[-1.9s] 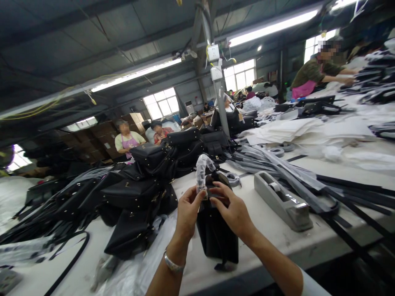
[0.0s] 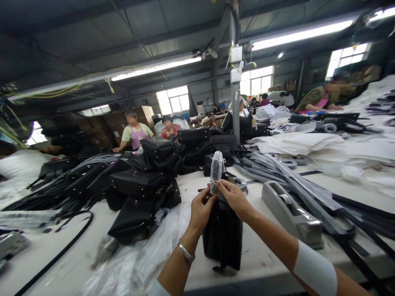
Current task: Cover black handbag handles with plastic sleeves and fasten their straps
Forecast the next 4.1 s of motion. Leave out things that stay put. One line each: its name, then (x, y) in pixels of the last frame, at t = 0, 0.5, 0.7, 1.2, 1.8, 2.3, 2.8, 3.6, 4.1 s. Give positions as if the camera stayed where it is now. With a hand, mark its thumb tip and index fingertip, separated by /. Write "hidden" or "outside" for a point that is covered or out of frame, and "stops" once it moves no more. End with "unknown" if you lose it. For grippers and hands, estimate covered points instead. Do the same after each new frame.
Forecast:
black handbag: (223, 231) (219, 234) (218, 234) (220, 234) (221, 237) (218, 221) (226, 241) (230, 243) (227, 245)
clear plastic handle sleeve: (217, 167) (213, 167) (213, 169) (216, 170) (215, 170) (210, 160) (231, 178) (232, 186) (245, 199)
left hand: (219, 195)/(217, 187) (217, 196)/(215, 185) (216, 198)/(213, 184) (213, 194)/(216, 191) (215, 198)/(218, 194) (197, 180)/(206, 185) (216, 208)/(219, 208) (220, 245)/(212, 233) (216, 237)/(214, 245)
right hand: (216, 180)/(210, 183) (217, 192)/(217, 189) (216, 195)/(213, 194) (220, 190)/(217, 183) (211, 180)/(208, 179) (230, 220)/(236, 226) (227, 235)/(225, 225) (218, 231)/(213, 224) (219, 232)/(218, 231)

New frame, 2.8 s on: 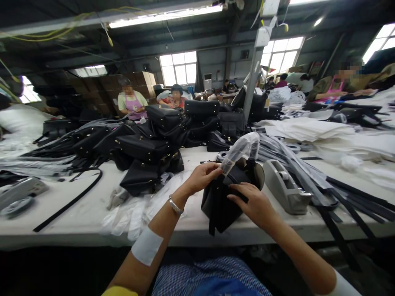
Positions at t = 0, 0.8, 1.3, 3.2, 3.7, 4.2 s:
clear plastic handle sleeve: (242, 146) (241, 154) (253, 166) (240, 184) (247, 162) (251, 158)
left hand: (225, 170)/(226, 171) (221, 201)/(215, 192) (220, 193)/(217, 199) (225, 187)/(221, 189) (212, 194)/(214, 196) (215, 187)/(217, 188)
right hand: (229, 194)/(228, 187) (221, 190)/(217, 185) (222, 191)/(222, 190) (216, 195)/(215, 192) (219, 184)/(218, 188) (220, 184)/(215, 178)

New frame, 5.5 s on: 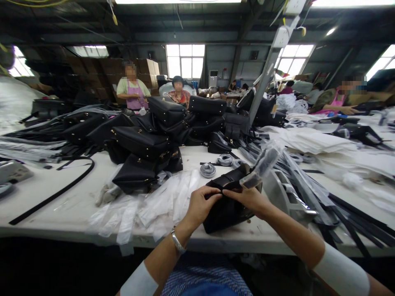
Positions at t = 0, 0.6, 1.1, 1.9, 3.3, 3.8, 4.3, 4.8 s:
black handbag: (230, 204) (228, 204) (227, 204) (229, 203) (227, 207) (234, 210) (234, 211) (235, 207)
clear plastic handle sleeve: (265, 161) (270, 167) (270, 168) (273, 173) (253, 159) (256, 149) (254, 145) (257, 136)
left hand: (221, 194)/(221, 192) (219, 196)/(218, 191) (220, 196)/(218, 192) (221, 198)/(219, 194) (230, 188)/(231, 193) (239, 187)/(234, 176) (236, 166)/(239, 170) (229, 156)/(234, 163)
right hand: (224, 191)/(224, 190) (224, 196)/(222, 189) (224, 196)/(223, 190) (225, 198)/(224, 193) (254, 202)/(245, 182) (244, 157)/(234, 154) (240, 156)/(236, 148) (255, 137)/(238, 142)

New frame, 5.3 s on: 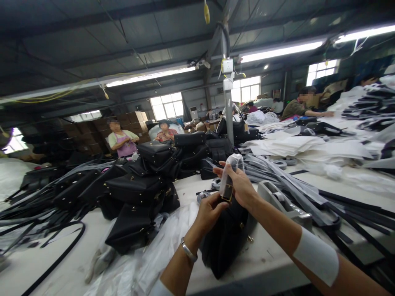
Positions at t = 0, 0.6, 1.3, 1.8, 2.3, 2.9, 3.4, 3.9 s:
black handbag: (226, 234) (222, 232) (219, 230) (220, 231) (220, 232) (219, 229) stops
clear plastic handle sleeve: (232, 163) (225, 162) (223, 167) (223, 167) (223, 167) (222, 166) stops
left hand: (228, 199)/(230, 199) (219, 191)/(221, 185) (214, 195)/(217, 191) (222, 197)/(223, 191) (217, 186)/(223, 191) (217, 182)/(219, 190) (219, 193)/(219, 186) (217, 180)/(218, 183)
right hand: (226, 163)/(219, 162) (215, 185)/(211, 182) (215, 175)/(211, 177) (216, 174)/(211, 178) (215, 173)/(209, 181) (212, 175)/(208, 183) (214, 172)/(208, 180) (212, 171)/(207, 179)

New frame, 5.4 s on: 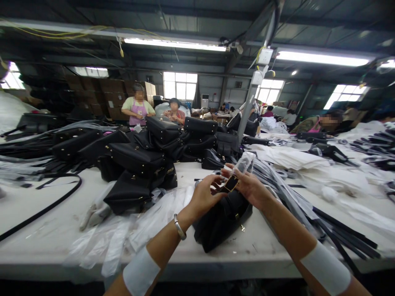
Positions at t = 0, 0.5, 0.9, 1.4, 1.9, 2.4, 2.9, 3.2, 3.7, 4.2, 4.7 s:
black handbag: (222, 215) (221, 215) (219, 215) (219, 212) (222, 212) (217, 224) (216, 227) (218, 227) (214, 230) (224, 230) (223, 231)
clear plastic handle sleeve: (245, 162) (239, 161) (239, 165) (245, 159) (248, 167) (247, 169) (244, 170) (249, 171) (248, 179) (246, 187) (244, 196)
left hand: (226, 193)/(225, 180) (227, 185)/(230, 182) (228, 188)/(236, 188) (210, 196)/(216, 191) (214, 215)/(211, 206) (207, 213)/(210, 214) (213, 221)/(216, 198) (215, 219)/(218, 206) (219, 219)/(215, 195) (231, 220)/(235, 210) (235, 220)/(244, 219)
right hand: (236, 167)/(228, 164) (233, 175)/(224, 173) (235, 179)/(227, 177) (237, 167)/(233, 168) (227, 214)/(224, 214) (214, 216)/(212, 213) (215, 219)/(216, 221) (216, 231)/(214, 227) (225, 182)/(225, 180) (243, 182)/(240, 187) (306, 151)/(300, 159)

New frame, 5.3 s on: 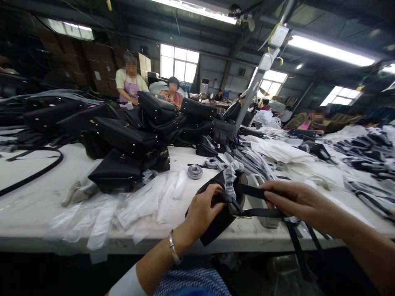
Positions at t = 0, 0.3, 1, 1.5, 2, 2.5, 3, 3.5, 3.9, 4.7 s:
black handbag: (217, 209) (216, 211) (213, 205) (212, 205) (214, 208) (220, 210) (227, 212) (232, 210) (231, 210) (232, 205)
clear plastic handle sleeve: (230, 177) (231, 179) (233, 181) (229, 179) (226, 176) (229, 169) (242, 167) (257, 165) (261, 177) (257, 160)
left hand: (225, 204)/(225, 193) (228, 208)/(227, 197) (232, 212)/(230, 200) (228, 211)/(227, 199) (218, 202)/(216, 195) (204, 209)/(198, 203) (194, 228)/(196, 224) (221, 211)/(221, 206) (221, 213)/(221, 210) (224, 211)/(225, 209)
right hand: (264, 195)/(261, 197) (241, 202)/(244, 207) (238, 203)/(242, 209) (226, 201)/(233, 206) (230, 203)/(226, 194) (239, 198)/(233, 192) (248, 165)/(241, 165) (262, 192)/(271, 178) (233, 210)/(227, 195) (229, 210)/(226, 201)

